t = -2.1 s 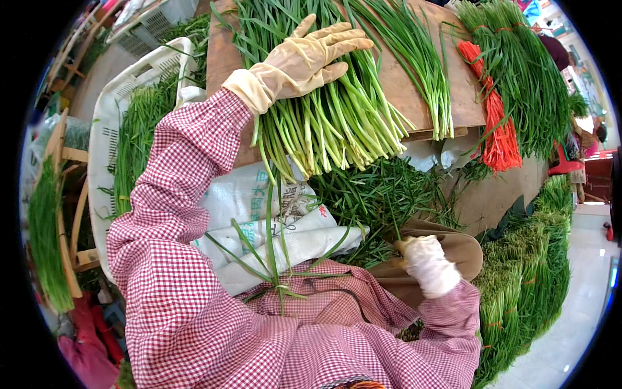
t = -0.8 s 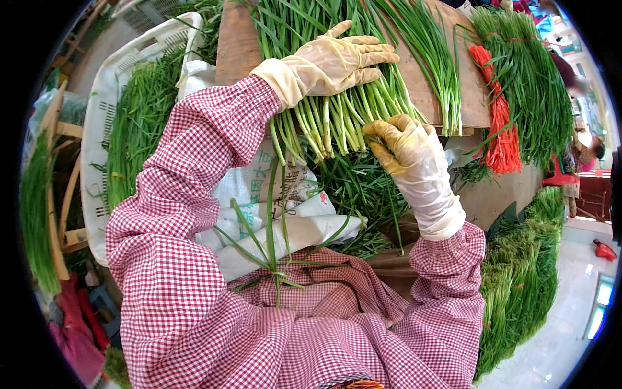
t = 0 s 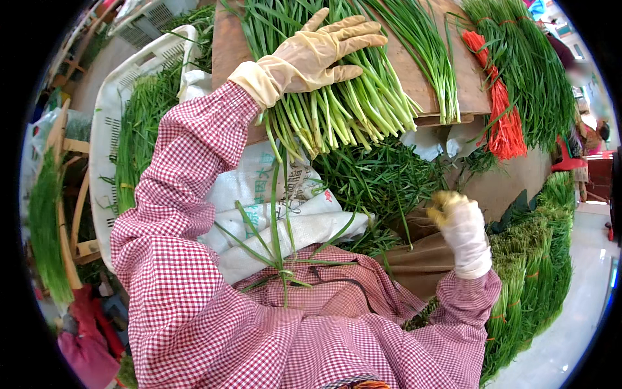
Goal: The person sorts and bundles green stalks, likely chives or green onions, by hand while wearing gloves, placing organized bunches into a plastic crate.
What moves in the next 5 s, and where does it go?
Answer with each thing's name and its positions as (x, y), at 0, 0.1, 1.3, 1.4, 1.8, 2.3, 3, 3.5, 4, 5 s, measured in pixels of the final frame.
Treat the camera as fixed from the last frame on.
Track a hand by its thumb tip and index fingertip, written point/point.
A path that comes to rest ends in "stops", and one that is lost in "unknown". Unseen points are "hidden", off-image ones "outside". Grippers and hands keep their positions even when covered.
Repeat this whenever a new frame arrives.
left hand: (359, 72)/(381, 43) (355, 73)/(380, 40) (347, 86)/(365, 57) unknown
right hand: (427, 211)/(430, 198) (426, 199)/(431, 185) (355, 215)/(355, 206) (337, 269)/(343, 253) (318, 227)/(328, 218) (321, 236)/(322, 226) (326, 229)/(327, 225) (328, 229)/(330, 223) (389, 216)/(390, 203) (386, 109)/(392, 100)

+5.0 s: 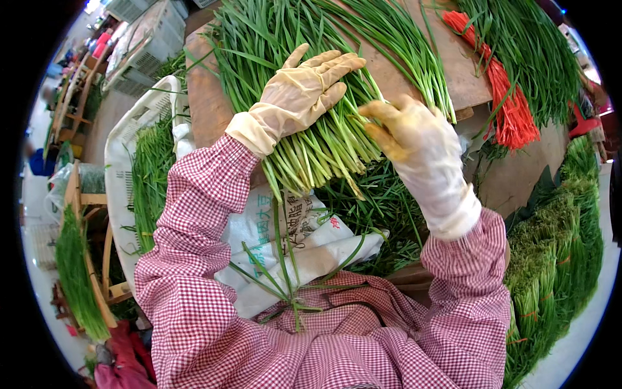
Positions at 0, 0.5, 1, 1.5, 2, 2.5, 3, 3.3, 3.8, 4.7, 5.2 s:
left hand: (344, 89)/(360, 63) (346, 88)/(363, 63) (347, 76)/(363, 45) (361, 101)/(379, 79) (358, 100)/(377, 80) (363, 95)/(378, 74) (363, 97)/(381, 78) (353, 99)/(374, 78) (351, 109)/(367, 99) (341, 102)/(348, 97) (339, 100)/(343, 95)
right hand: (366, 129)/(372, 117) (374, 142)/(378, 140) (370, 208)/(384, 206) (372, 172)/(378, 167) (382, 140)/(383, 137) (348, 191)/(342, 172) (331, 239)/(336, 234) (409, 151)/(407, 126) (389, 157)/(396, 141) (380, 147)/(385, 139) (346, 77)/(361, 79)

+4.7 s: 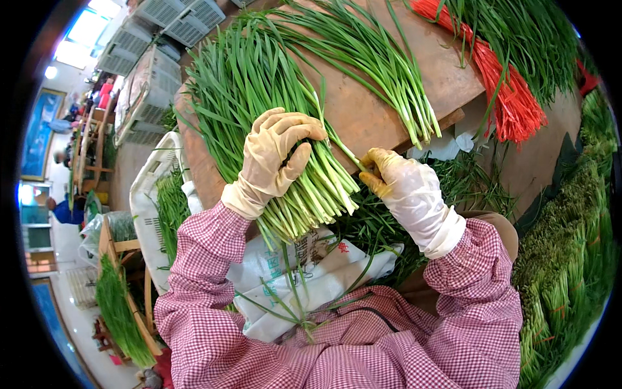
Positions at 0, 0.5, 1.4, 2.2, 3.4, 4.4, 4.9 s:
large bunch of trimmed chives: (267, 126) (267, 126) (267, 126) (267, 126) (267, 126) (282, 135) (272, 128)
small bunch of trimmed chives: (384, 63) (384, 63) (384, 63) (384, 63) (371, 6) hidden hidden
left hand: (310, 146)/(318, 137) (309, 143)/(312, 136) (322, 136)/(333, 109) (321, 135)/(335, 129) (380, 130)/(406, 100) (230, 66)/(193, 58) (228, 163)/(221, 143)
right hand: (365, 176)/(370, 166) (319, 109)/(337, 104) (343, 111)/(342, 105) (427, 230)/(438, 217) (441, 72)/(454, 72) (309, 184)/(342, 132) (318, 107)/(350, 83)

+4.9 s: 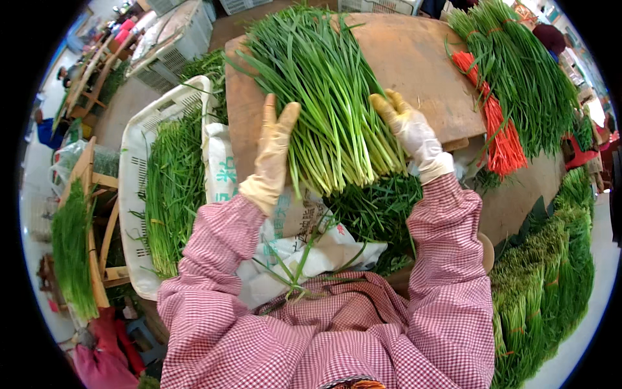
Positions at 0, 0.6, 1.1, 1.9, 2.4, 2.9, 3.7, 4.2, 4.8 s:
large bunch of trimmed chives: (328, 102) (393, 83) (386, 85) (389, 85) (392, 75) (393, 85) (394, 86) (400, 90) (366, 81)
left hand: (288, 112)/(270, 98) (406, 80)/(379, 65) (351, 84)/(327, 75) (369, 86)/(352, 60) (399, 94)/(372, 73) (387, 97)/(378, 77) (423, 94)/(434, 94) (431, 108)/(444, 107) (377, 132)/(381, 97)
right hand: (377, 99)/(392, 95) (413, 90)/(419, 82) (401, 103)/(434, 81) (399, 126)/(427, 91) (408, 105)/(423, 91) (420, 99)/(427, 91) (499, 157)/(488, 124) (476, 141)/(470, 118) (359, 190)/(353, 205)

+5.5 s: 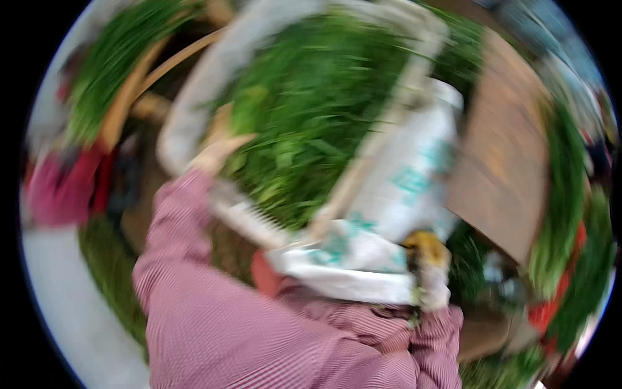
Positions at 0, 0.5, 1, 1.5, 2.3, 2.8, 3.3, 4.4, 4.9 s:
thick bundle of untrimmed chives: (277, 73) (277, 73) (249, 86) (257, 89) (244, 87) (239, 78) (233, 92) (228, 129) (375, 152)
left hand: (247, 139)/(227, 105) (222, 151)/(207, 125) (219, 139)/(202, 114) (239, 161)/(208, 123) (210, 146)/(198, 109) (208, 136)/(205, 113) (244, 144)/(226, 118) (214, 150)/(257, 133) (300, 182)/(341, 130)
right hand: (415, 238)/(406, 244) (396, 232)/(389, 230) (419, 234)/(409, 240) (421, 232)/(411, 239) (421, 232)/(411, 237) (380, 226)/(370, 223) (247, 125)/(246, 140) (271, 193)/(279, 195) (366, 303)/(358, 256)

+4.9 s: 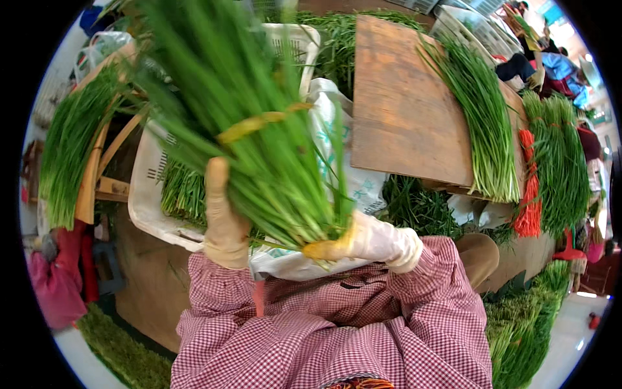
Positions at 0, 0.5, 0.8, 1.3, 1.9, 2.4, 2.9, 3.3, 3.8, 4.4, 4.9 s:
thick bundle of untrimmed chives: (248, 122) (380, 171) (385, 175) (389, 187) (472, 153) (495, 92) (507, 67) (498, 89) (512, 95) (479, 95) (482, 112)
left hand: (222, 162)/(251, 132) (372, 197)/(367, 181) (390, 213)/(381, 186) (378, 176)/(375, 164) (491, 178)/(479, 135) (519, 62)/(514, 62) (578, 66)/(561, 39) (555, 72)/(540, 44) unknown
right hand: (314, 257)/(298, 225) (377, 267)/(364, 238) (405, 200)/(383, 189) (430, 192)/(407, 182) (461, 177)/(468, 129) (518, 104)/(514, 76) (560, 62)/(549, 41) (540, 72)/(537, 53) (551, 67)/(533, 44) (494, 83)/(492, 57) (464, 94)/(467, 48)

